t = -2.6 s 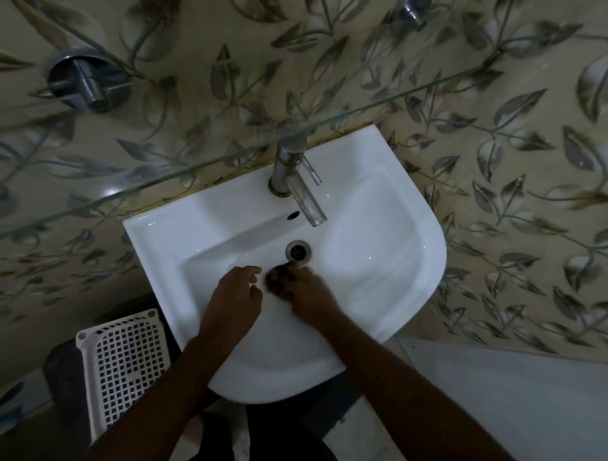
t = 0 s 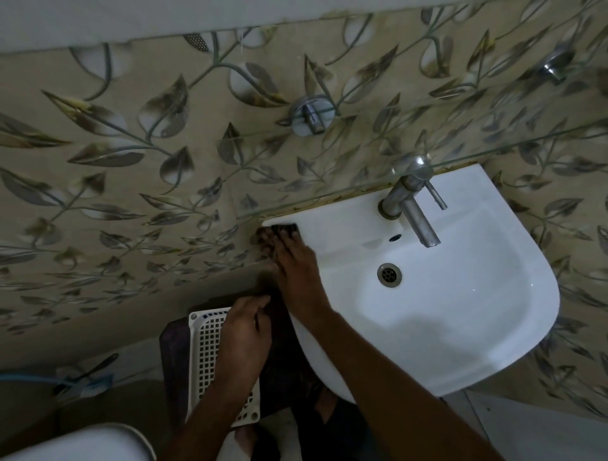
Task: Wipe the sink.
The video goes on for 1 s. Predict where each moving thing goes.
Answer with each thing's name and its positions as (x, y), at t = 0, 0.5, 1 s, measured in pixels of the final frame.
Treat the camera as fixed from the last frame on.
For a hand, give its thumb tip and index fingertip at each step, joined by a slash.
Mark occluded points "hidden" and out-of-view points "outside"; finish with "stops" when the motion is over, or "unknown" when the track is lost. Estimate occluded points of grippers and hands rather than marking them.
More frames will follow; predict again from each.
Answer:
dark wiping cloth: (276, 237) (285, 328) (204, 364)
left hand: (260, 311)/(269, 297) (218, 365)/(233, 347) (180, 402)/(191, 384)
right hand: (278, 263)/(277, 239) (289, 359)/(276, 335) (229, 359)/(211, 372)

